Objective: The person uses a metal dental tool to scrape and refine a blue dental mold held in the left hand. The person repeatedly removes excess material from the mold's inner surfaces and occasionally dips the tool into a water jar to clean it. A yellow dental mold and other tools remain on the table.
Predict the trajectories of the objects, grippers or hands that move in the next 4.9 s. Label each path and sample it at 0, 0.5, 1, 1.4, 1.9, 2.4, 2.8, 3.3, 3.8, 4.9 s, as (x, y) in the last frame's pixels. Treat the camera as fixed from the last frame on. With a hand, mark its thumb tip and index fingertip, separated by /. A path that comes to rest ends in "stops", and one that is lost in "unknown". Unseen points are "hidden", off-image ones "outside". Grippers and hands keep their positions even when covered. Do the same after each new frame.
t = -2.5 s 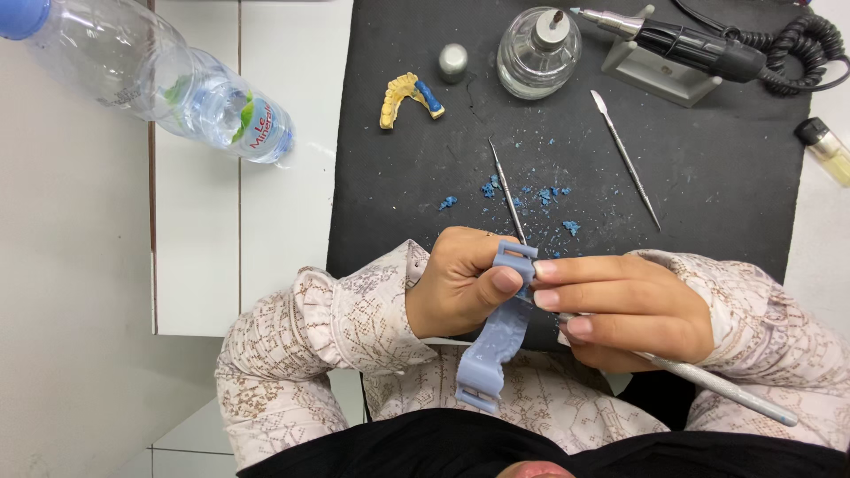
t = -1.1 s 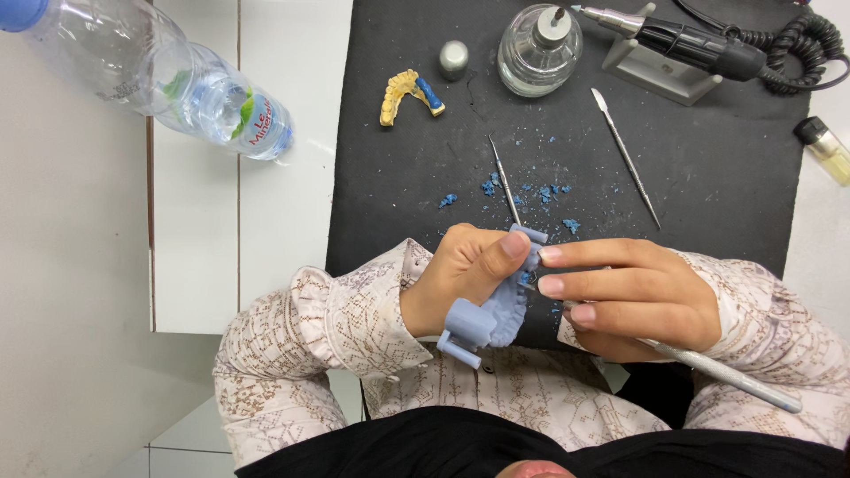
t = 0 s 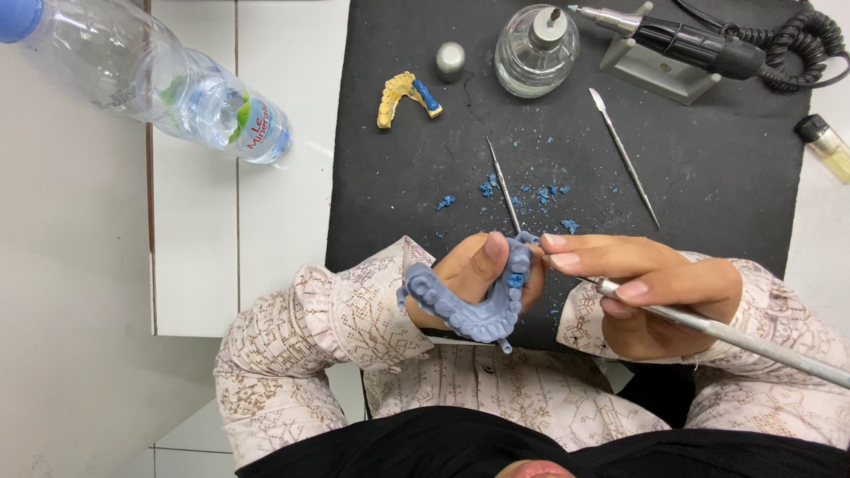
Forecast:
blue dental mold: (475, 308) (470, 299) (474, 305) (501, 312) (517, 260) (529, 249) (536, 245) (539, 246) (537, 248) (526, 257)
thick-handled metal craft knife: (691, 320) (641, 367) (648, 369) (682, 333) (659, 359) (646, 355) (642, 363) (641, 366) (637, 360) (635, 345)
left hand: (486, 224)/(513, 302) (494, 225)/(520, 308) (487, 241)/(489, 328) (497, 299)/(557, 281) (526, 315)/(510, 243) (533, 290)/(521, 263) (534, 282)/(527, 267) (529, 281)/(529, 268) (534, 285)/(528, 264) (522, 286)/(529, 235)
right hand: (606, 307)/(617, 283) (561, 323)/(572, 316) (566, 328)/(574, 316) (592, 302)/(615, 293) (571, 328)/(586, 313) (563, 325)/(575, 310) (563, 323)/(581, 314) (560, 325)/(573, 317) (562, 319)/(572, 308) (558, 315)/(570, 301)

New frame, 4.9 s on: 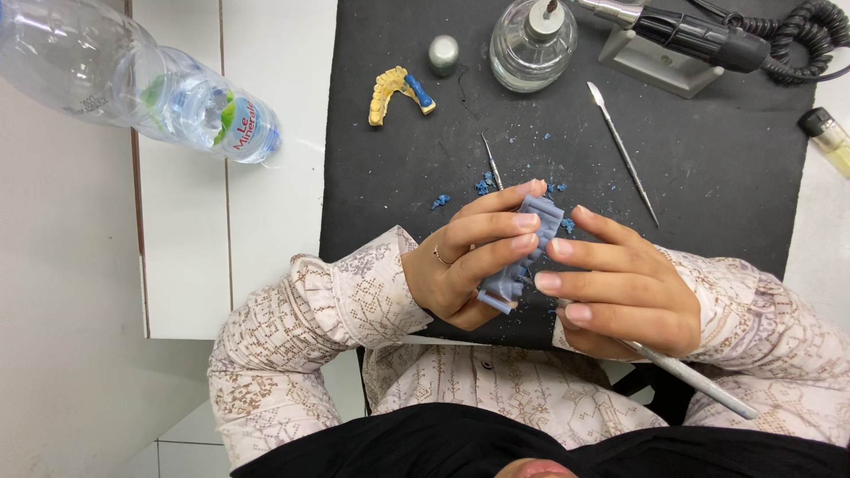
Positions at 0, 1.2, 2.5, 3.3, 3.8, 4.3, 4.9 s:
blue dental mold: (526, 259) (526, 260) (526, 259) (525, 264) (524, 265) (523, 269) (504, 221)
thick-handled metal craft knife: (637, 348) (634, 355) (632, 351) (634, 342) (629, 351) (636, 364) (661, 333)
left hand: (522, 288)/(528, 237) (510, 298)/(532, 233) (517, 294)/(530, 232) (516, 294)/(531, 238) (510, 300)/(530, 243) (504, 302)/(526, 254) (486, 266)/(503, 190)
right hand: (558, 316)/(571, 303) (554, 320)/(569, 307) (554, 316)/(570, 304) (559, 312)/(575, 300) (566, 321)/(581, 311) (564, 328)/(578, 321) (582, 295)/(602, 297)

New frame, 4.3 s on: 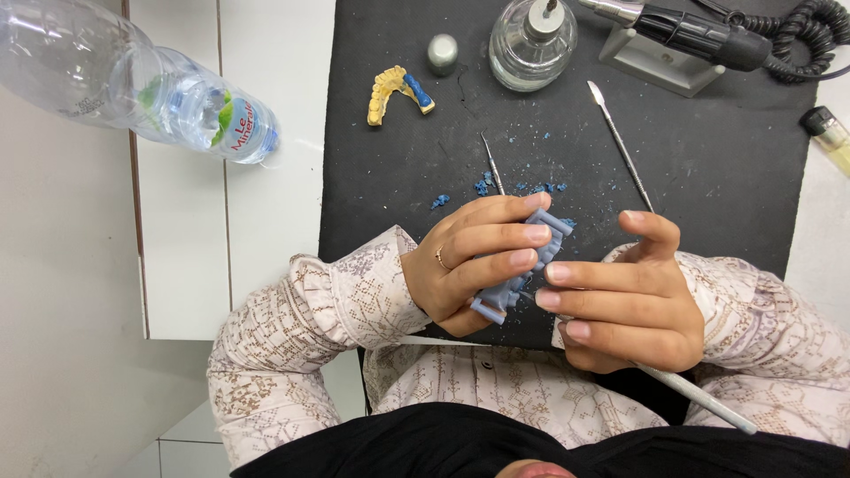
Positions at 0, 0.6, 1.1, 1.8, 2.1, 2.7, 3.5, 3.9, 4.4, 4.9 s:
blue dental mold: (527, 270) (508, 221) (450, 177) (454, 179) (474, 192) (462, 171) (509, 252) stops
thick-handled metal craft knife: (643, 366) (668, 336) (593, 235) (610, 219) (612, 209) (603, 225) (621, 329) (618, 334) (624, 323) (620, 326)
left hand: (508, 302)/(531, 254) (490, 266)/(507, 189) (448, 218)/(436, 143) (452, 212)/(446, 149) (480, 230)/(478, 179) (465, 208)/(486, 191) (508, 290)/(483, 297) (505, 301)/(486, 284) (505, 293)/(475, 260) (505, 289)/(478, 263)
right hand: (569, 330)/(583, 323) (587, 296)/(608, 298) (546, 211)/(553, 206) (557, 206)/(569, 205) (552, 204)/(562, 197) (544, 220)/(550, 206) (549, 309)/(560, 299) (547, 321)/(554, 308) (552, 298)/(570, 294) (555, 302)/(570, 291)

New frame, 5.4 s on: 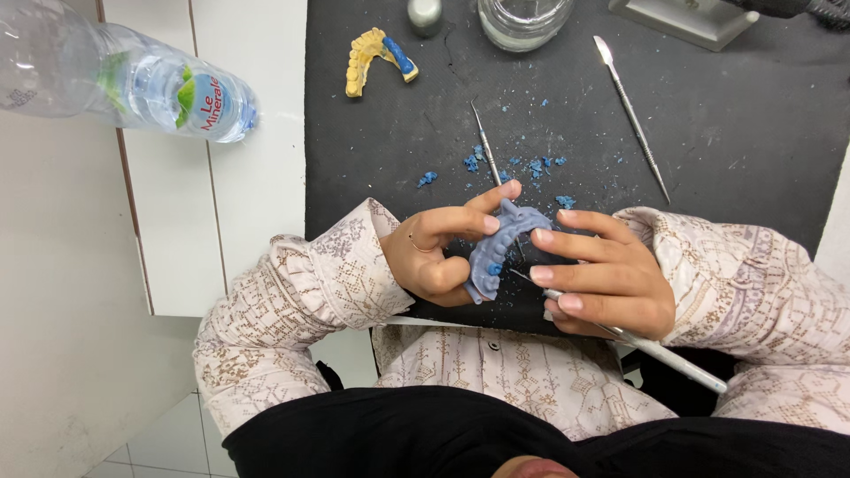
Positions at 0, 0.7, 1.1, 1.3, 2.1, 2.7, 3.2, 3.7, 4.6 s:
blue dental mold: (499, 244) (502, 249) (502, 248) (501, 248) (501, 249) (497, 247) (491, 213) (435, 160) (435, 183)
thick-handled metal craft knife: (620, 333) (614, 344) (614, 342) (614, 342) (613, 340) (619, 333) (642, 194) (566, 151) (566, 151)
thin double-ended metal dental probe: (494, 169) (494, 169) (494, 169) (494, 169) (494, 169) (494, 169) (494, 169) (494, 169) (541, 139)
left hand: (502, 277)/(462, 262) (501, 278)/(463, 274) (500, 276)/(461, 274) (500, 280)/(464, 275) (499, 273)/(459, 274) (501, 279)/(463, 252) (438, 216)/(453, 176) (379, 141)/(402, 111) (387, 162)/(419, 109)
right hand: (545, 304)/(561, 296) (536, 312)/(552, 301) (534, 310)/(552, 298) (533, 308)/(550, 298) (533, 309)/(549, 298) (542, 295)/(557, 287) (596, 148)/(608, 149) (510, 230)/(503, 211) (549, 186)/(531, 173)

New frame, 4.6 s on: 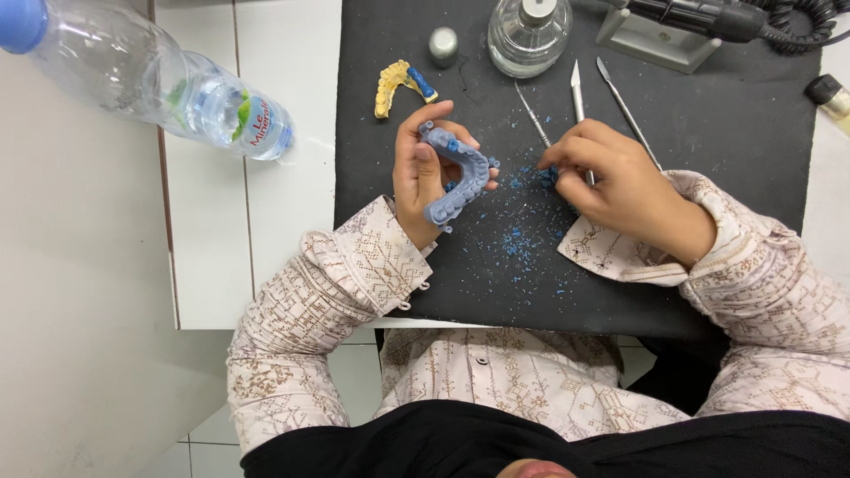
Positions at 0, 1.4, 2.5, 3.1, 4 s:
blue dental mold: (465, 170) (438, 143) (468, 161) stops
thin double-ended metal dental probe: (549, 143) (593, 109) (611, 80) (614, 77) (611, 72)
left hand: (425, 149)/(450, 109) (390, 129)/(407, 100) (419, 146)/(438, 118) (426, 149)/(445, 117) (428, 151)/(446, 118)
right hand: (561, 177)/(546, 166) (584, 126)/(577, 91) (608, 100)/(609, 55) stops

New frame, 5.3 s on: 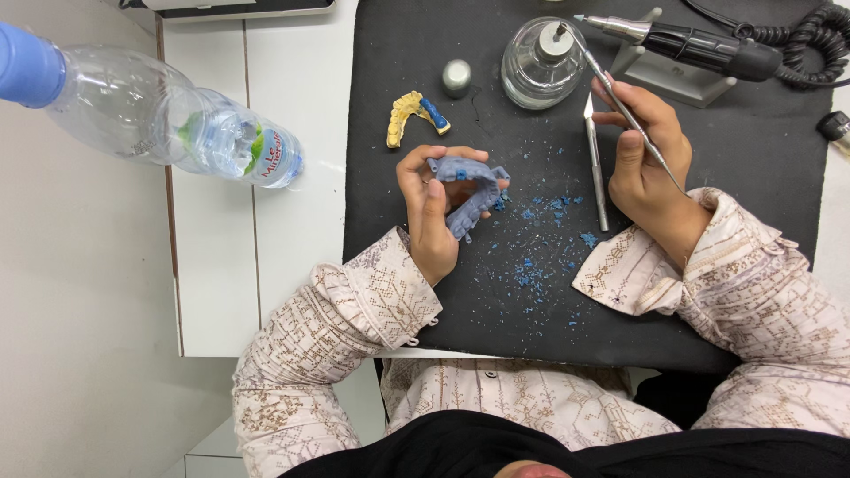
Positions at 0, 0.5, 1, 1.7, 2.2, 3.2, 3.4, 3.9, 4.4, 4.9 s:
blue dental mold: (475, 190) (400, 144) (409, 153) (412, 152) (473, 210) (498, 251) (497, 251) (497, 252) (526, 274) (520, 253)
thin double-ended metal dental probe: (626, 112) (553, 236) (533, 250) (537, 247) (633, 248) (627, 273) (626, 273) (626, 272) (646, 233) (644, 123)
left hand: (433, 181)/(442, 152) (354, 161)/(348, 124) (364, 161)/(366, 125) (367, 161)/(367, 127) (428, 203)/(438, 173) (461, 241)/(472, 214) (461, 238)/(471, 213) (460, 239)/(471, 212) (499, 257)/(512, 234) (494, 241)/(503, 213)
right hand: (624, 134)/(623, 88) (543, 232)/(525, 222) (529, 251)/(507, 241) (534, 248)/(513, 236) (636, 263)/(636, 238) (657, 297)/(620, 261) (655, 299)/(621, 258) (650, 298)/(619, 259) (675, 248)/(671, 214) (638, 139)/(643, 129)

